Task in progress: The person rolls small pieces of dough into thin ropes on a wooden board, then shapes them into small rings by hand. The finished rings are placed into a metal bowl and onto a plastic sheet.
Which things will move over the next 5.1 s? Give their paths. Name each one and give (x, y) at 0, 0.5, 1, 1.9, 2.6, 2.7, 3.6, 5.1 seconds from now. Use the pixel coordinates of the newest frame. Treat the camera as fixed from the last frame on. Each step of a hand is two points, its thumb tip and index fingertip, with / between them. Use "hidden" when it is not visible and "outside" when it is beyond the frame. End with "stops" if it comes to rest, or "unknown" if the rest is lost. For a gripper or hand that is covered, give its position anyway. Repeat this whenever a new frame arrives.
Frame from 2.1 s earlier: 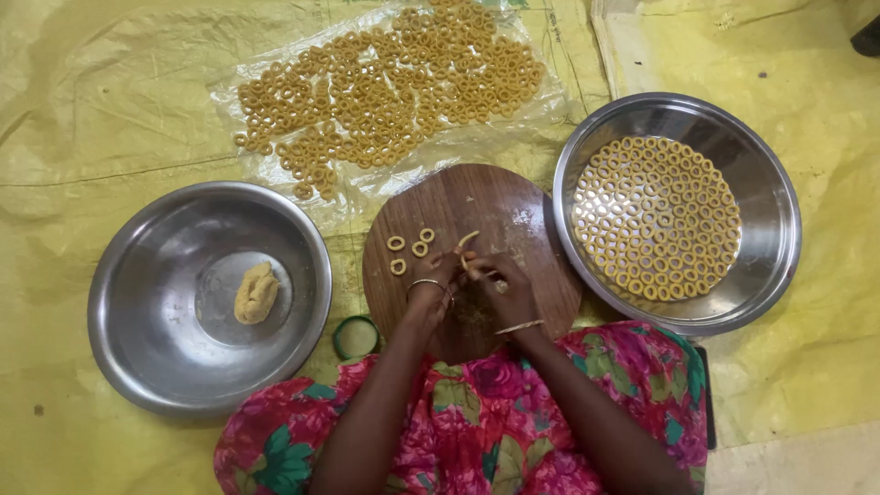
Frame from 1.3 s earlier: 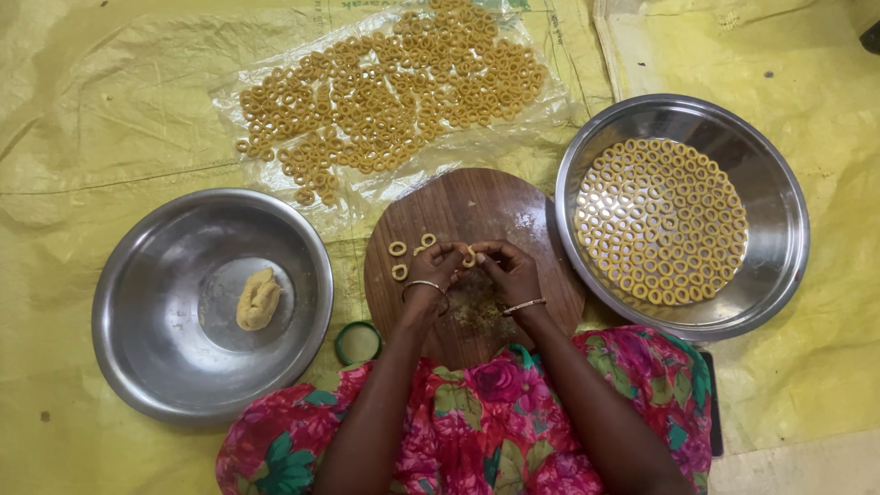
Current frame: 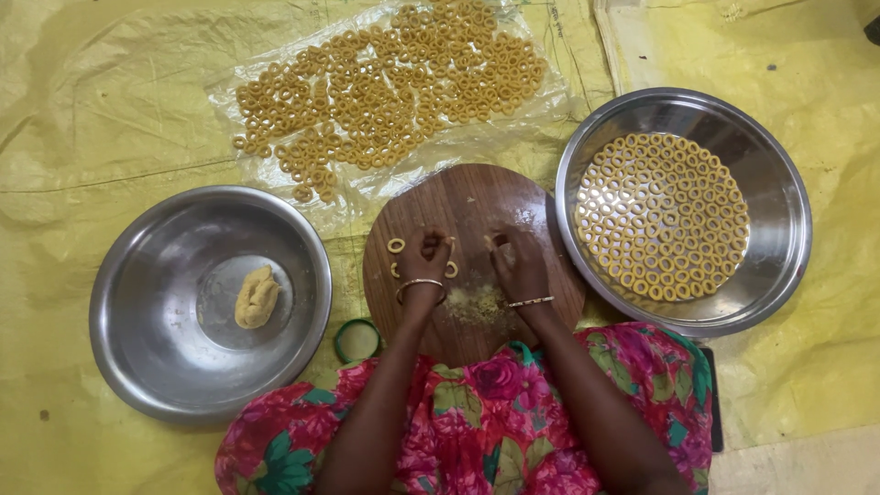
small dough ring: (490, 243) (464, 250) (469, 252) (454, 247) (477, 241) (480, 248) hidden hidden
small dough ring: hidden (515, 235) (515, 235) (494, 242) (505, 234) (506, 231) (472, 251) (473, 256)
left hand: (451, 238)/(446, 234) (460, 246)/(458, 240) (469, 253)/(463, 247) (450, 244)/(443, 233) (465, 262)/(474, 246) (469, 255)/(472, 246) (459, 240)/(456, 237) (468, 248)/(469, 247)
right hand: (495, 248)/(496, 231) (466, 259)/(471, 248) (477, 254)/(476, 245) (504, 241)/(504, 232) (517, 223)/(518, 211) (509, 227)/(511, 217) (489, 244)/(482, 239) (481, 251)/(479, 243)

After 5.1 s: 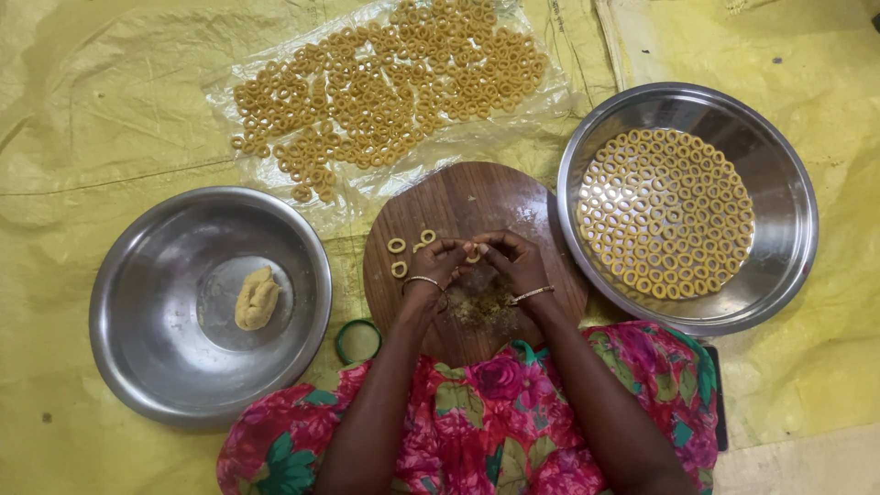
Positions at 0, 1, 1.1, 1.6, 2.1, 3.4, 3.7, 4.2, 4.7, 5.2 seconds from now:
small dough ring: (473, 254) (476, 257) (475, 258) (462, 245) (456, 240) (530, 209) (614, 199) (593, 196) hidden hidden
left hand: (468, 246)/(469, 246) (468, 249)/(466, 241) (469, 250)/(465, 242) (458, 244)/(453, 235) (449, 240)/(451, 236) (465, 246)/(464, 234) stops
right hand: (481, 249)/(479, 241) (486, 249)/(483, 242) (484, 249)/(481, 242) (483, 248)/(479, 240) (597, 285)/(603, 268) (537, 222)/(544, 210) (610, 198)/(613, 197) (591, 201)/(591, 201) (596, 200)/(596, 200) (530, 220)/(534, 213)

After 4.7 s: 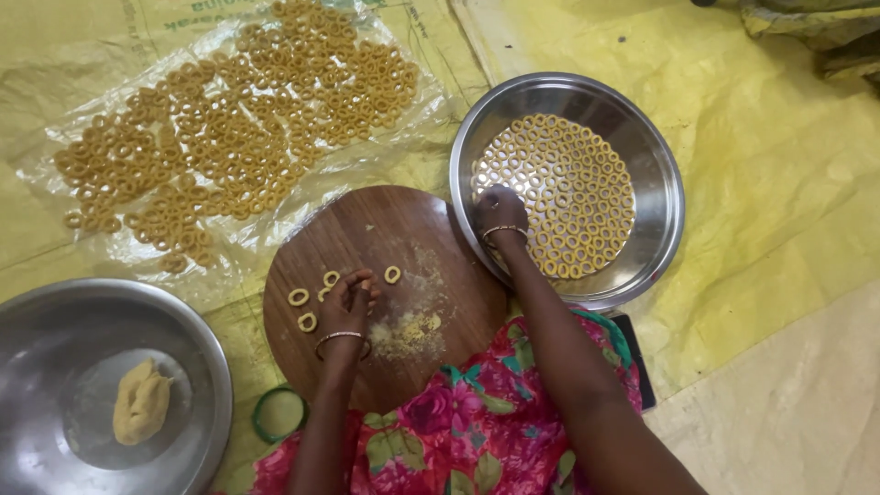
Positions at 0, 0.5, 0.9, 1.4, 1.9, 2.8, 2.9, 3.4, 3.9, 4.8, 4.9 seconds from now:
small dough ring: (366, 310) (366, 310) (366, 310) (366, 310) (366, 310) (366, 310) (366, 310) (366, 310) (437, 225) (485, 199) (484, 198)
small dough ring: (392, 275) (392, 275) (389, 279) (493, 213) (484, 211) hidden hidden hidden hidden hidden hidden
left hand: (366, 285)/(367, 275) (363, 282)/(365, 274) (361, 284)/(363, 275) (364, 282)/(367, 272) (365, 281)/(368, 273) (359, 279)/(361, 271) (354, 275)/(356, 267) (331, 278)/(334, 270) (335, 278)/(339, 270) (342, 279)/(347, 271) (344, 279)/(348, 272)
right hand: (485, 200)/(485, 200) (428, 238)/(429, 229) (388, 280)/(388, 268) (492, 212)/(498, 208) (487, 214)/(486, 210) (513, 293)/(531, 269) (507, 289)/(518, 263) (376, 300)/(375, 290) (442, 228)/(444, 215) (483, 202)/(485, 196) (482, 204)/(485, 198)

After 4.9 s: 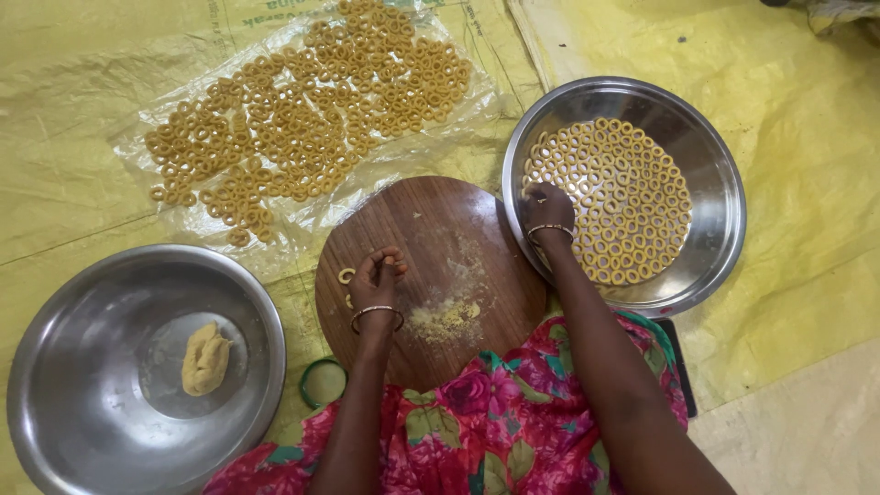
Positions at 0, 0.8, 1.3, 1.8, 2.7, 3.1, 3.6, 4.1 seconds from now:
small dough ring: (378, 258) (378, 258) (462, 209) (529, 206) hidden hidden hidden hidden
left hand: (390, 257)/(394, 251) (340, 254)/(344, 246) (353, 256)/(343, 243) (372, 257)/(356, 242) (369, 255)/(353, 240) (366, 253)/(351, 238) (313, 254)/(300, 242) (318, 255)/(307, 242)
right hand: (527, 198)/(531, 192) (391, 261)/(386, 252) (476, 212)/(476, 197) (537, 208)/(538, 205) (532, 212)/(532, 210) (552, 288)/(563, 273) (473, 222)/(477, 211) (372, 271)/(378, 262)

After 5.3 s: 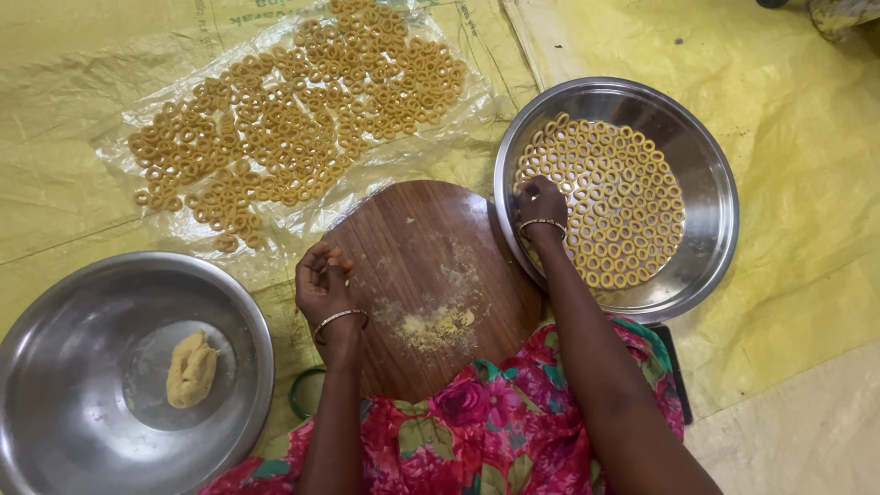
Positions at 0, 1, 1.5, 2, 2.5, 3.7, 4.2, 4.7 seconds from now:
small dough ring: hidden (387, 249) (519, 204) (518, 198) hidden hidden hidden hidden
small dough ring: (344, 324) (344, 324) (344, 324) (344, 324) (344, 324) (522, 222) hidden hidden
left hand: (333, 258)/(326, 245) (309, 264)/(299, 250) (315, 261)/(309, 249) (319, 261)/(313, 247) (325, 296)/(319, 292) (393, 276)/(379, 261) (391, 276)/(378, 260) (385, 277)/(377, 263)
right hand: (521, 192)/(523, 188) (397, 250)/(402, 237) (524, 205)/(525, 201) (517, 205)/(518, 200) (502, 217)/(497, 212) (529, 217)/(527, 221) (524, 222)/(525, 221) (526, 225)/(527, 221)

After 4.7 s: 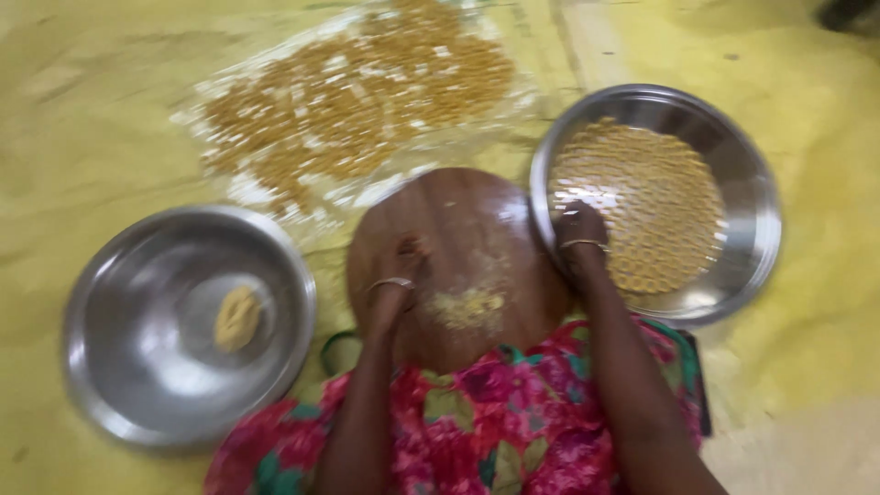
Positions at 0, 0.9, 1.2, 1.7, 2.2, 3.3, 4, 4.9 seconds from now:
large dough lump: (236, 318) (229, 276) (407, 278) (453, 268) (450, 268) (428, 258) (241, 291) (267, 303)
small dough piece: hidden hidden hidden hidden hidden (482, 239) (473, 242) (458, 245)
left hand: (428, 247)/(421, 234) (254, 283)/(211, 273) (414, 293)/(390, 239) (451, 287)/(430, 235) (453, 289)/(440, 255) (422, 252)/(416, 235) (265, 287)/(230, 286) (386, 293)/(373, 257)
right hand: (567, 217)/(568, 214) (488, 276)/(480, 264) (448, 300)/(446, 247) (445, 293)/(443, 246) (447, 276)/(446, 253) (478, 239)/(478, 226) (496, 232)/(477, 228) (451, 282)/(451, 251)

